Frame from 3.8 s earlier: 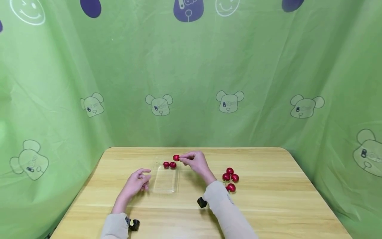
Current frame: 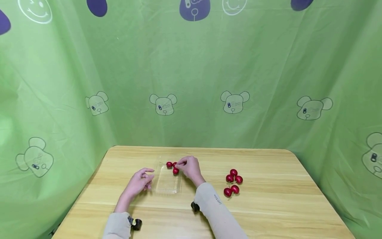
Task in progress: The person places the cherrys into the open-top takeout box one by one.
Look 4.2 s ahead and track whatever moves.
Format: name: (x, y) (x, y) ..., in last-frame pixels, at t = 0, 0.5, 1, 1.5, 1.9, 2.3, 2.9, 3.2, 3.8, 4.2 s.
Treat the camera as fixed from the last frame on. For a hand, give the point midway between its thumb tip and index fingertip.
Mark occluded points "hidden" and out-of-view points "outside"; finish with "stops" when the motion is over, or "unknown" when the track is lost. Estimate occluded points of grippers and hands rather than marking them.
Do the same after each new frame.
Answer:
right hand: (186, 165) (186, 165) (191, 163) (199, 164) (218, 167) (237, 169) (242, 176) (243, 183) (242, 197) (239, 198)

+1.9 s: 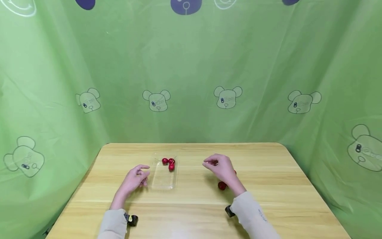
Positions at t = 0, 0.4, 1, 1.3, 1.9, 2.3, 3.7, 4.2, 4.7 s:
red cherry: (229, 183) (229, 183) (229, 183) (229, 183) (229, 183) (228, 182) (227, 174) (226, 172) (225, 170)
right hand: (212, 162) (230, 163) (235, 170) (236, 177) (235, 190) (233, 191) (238, 180) (238, 179) (238, 177)

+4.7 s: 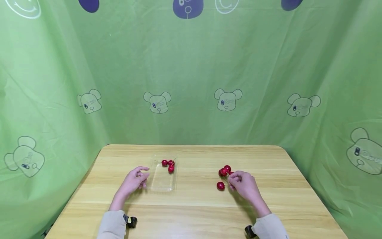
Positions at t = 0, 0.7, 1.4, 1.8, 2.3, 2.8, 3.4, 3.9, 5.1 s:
red cherry: (224, 172) (222, 170) (217, 166) (213, 164) (209, 163) (203, 162) (194, 163) (184, 165) (167, 166)
right hand: (238, 179) (236, 176) (232, 173) (228, 172) (224, 170) (218, 169) (209, 169) (200, 170) (181, 168)

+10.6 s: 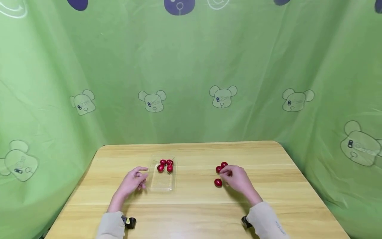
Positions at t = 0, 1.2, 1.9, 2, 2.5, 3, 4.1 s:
red cherry: (218, 183) (218, 183) (217, 184) (217, 184) (214, 177) (213, 172) (210, 168)
right hand: (229, 174) (234, 181) (233, 183) (232, 182) (231, 176) (230, 174) (228, 171)

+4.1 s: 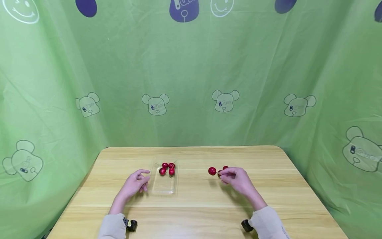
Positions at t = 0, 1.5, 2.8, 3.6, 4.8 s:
red cherry: (212, 171) (196, 165) (180, 164) (172, 164) (164, 166)
right hand: (229, 175) (214, 169) (198, 166) (189, 167) (181, 169)

